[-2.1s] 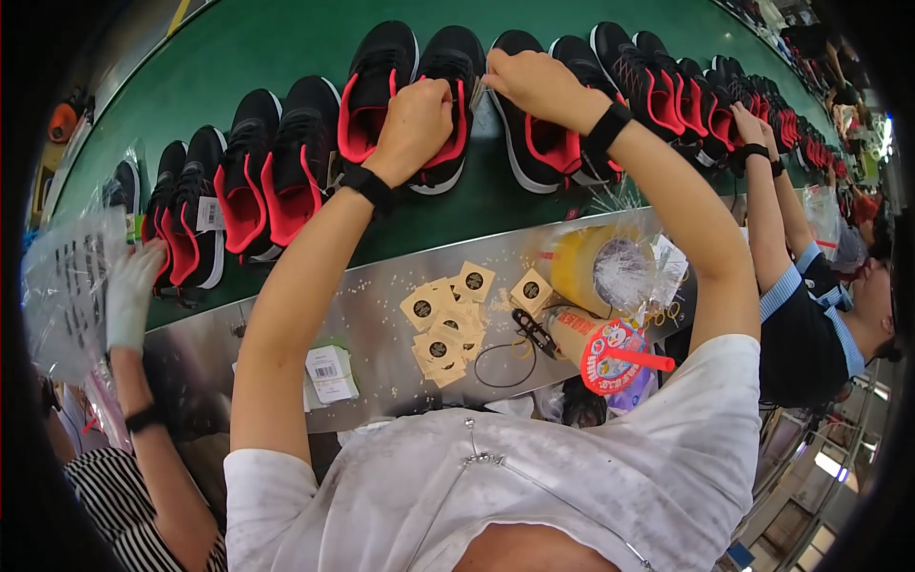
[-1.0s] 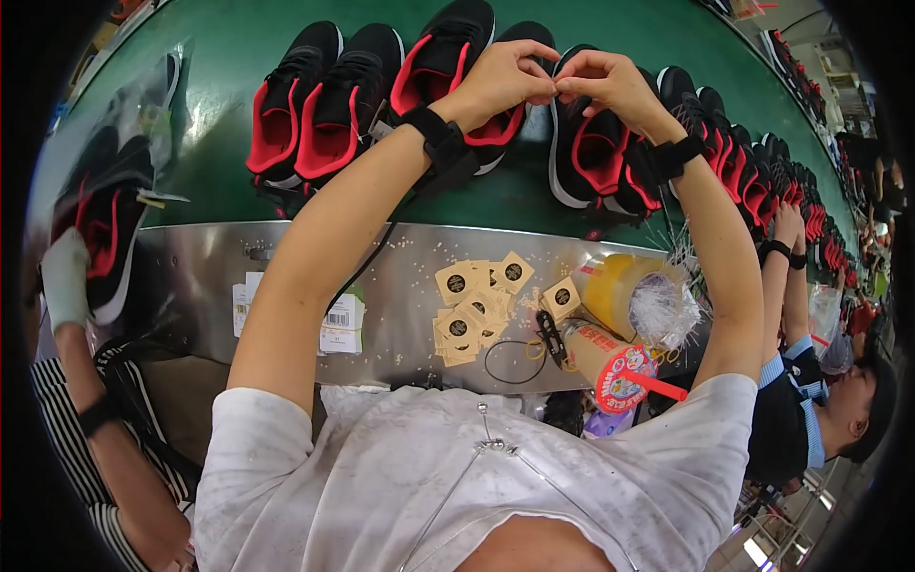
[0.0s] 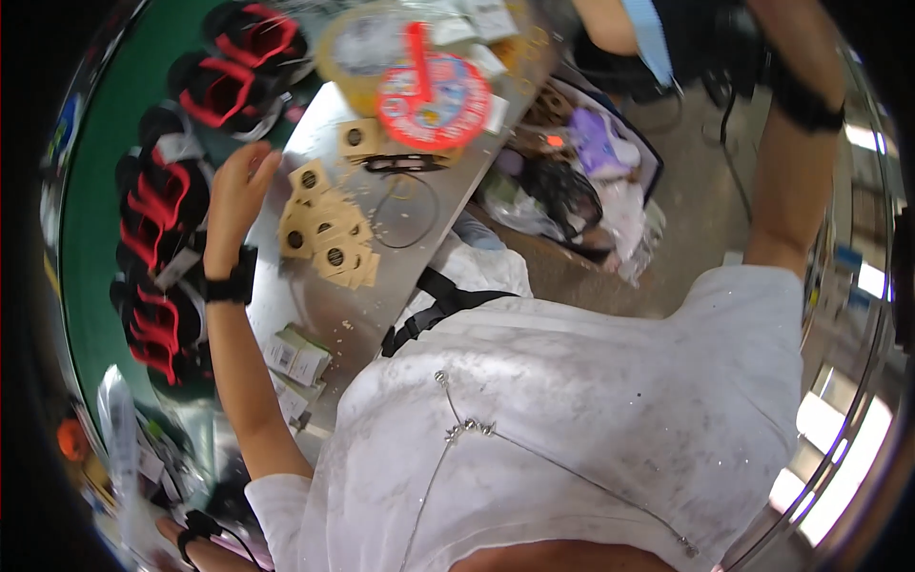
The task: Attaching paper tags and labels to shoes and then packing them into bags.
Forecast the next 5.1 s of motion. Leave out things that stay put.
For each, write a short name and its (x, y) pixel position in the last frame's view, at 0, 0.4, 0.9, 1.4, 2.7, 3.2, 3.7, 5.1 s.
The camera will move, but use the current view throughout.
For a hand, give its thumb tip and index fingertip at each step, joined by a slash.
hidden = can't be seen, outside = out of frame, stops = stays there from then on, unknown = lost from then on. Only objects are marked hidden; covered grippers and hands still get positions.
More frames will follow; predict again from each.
left hand: (277, 155)/(269, 149) (273, 168)/(267, 155) (222, 159)/(229, 174) (220, 156)/(228, 178) (162, 175)/(153, 192) (167, 187)/(165, 212) (163, 196)/(163, 221) (104, 254)/(108, 275)
right hand: (731, 9)/outside (695, 281)/(692, 273) (613, 282)/(610, 279) (613, 238)/(623, 231) (585, 255)/(588, 256) (588, 247)/(587, 248) (601, 237)/(600, 235) (598, 246)/(597, 247)

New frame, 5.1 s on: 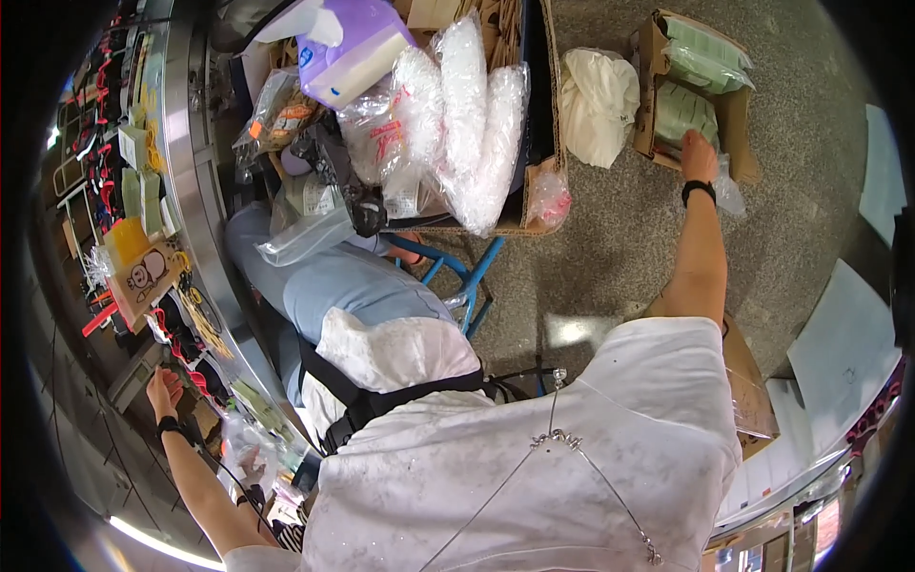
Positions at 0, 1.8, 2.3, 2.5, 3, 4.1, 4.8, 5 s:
clear bag of green tag bundles: (685, 116) (791, 227) (258, 442) (259, 428) (262, 399) (233, 407) (245, 353) (250, 350)
left hand: (160, 364)/(170, 369) (164, 454)/(149, 423) (244, 415)/(252, 403) (246, 404)/(252, 393) (268, 394)/(252, 399) (269, 421)/(263, 428) (271, 405)/(256, 407) (273, 406)/(258, 406)

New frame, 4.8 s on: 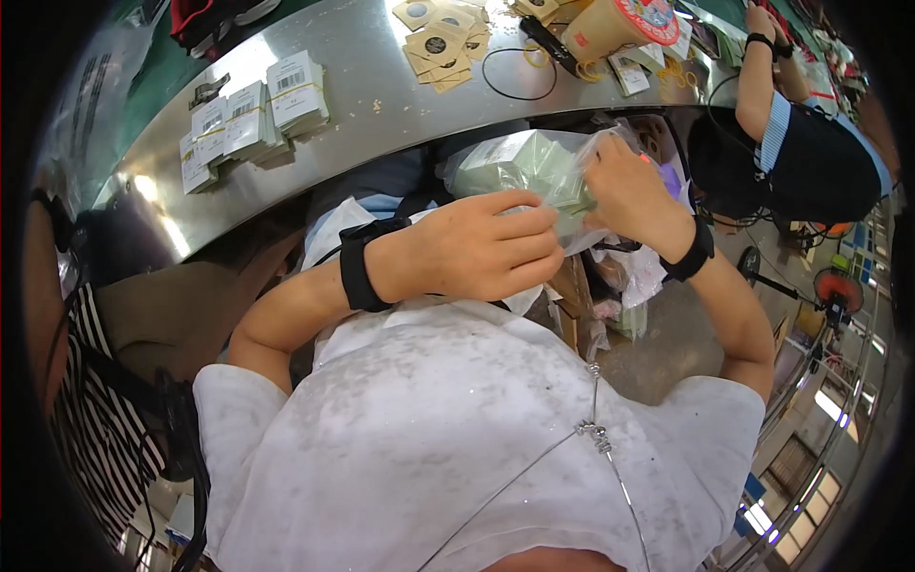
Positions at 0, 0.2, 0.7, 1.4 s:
bundle of barcode tags: hidden hidden (569, 232) (598, 215)
left hand: (536, 258)/(550, 248) (529, 257)/(544, 248) (515, 249)/(529, 237) (511, 247)/(525, 233)
right hand: (599, 211)/(599, 168) (595, 230)/(601, 188) (564, 263)/(584, 203) (608, 237)/(622, 185)

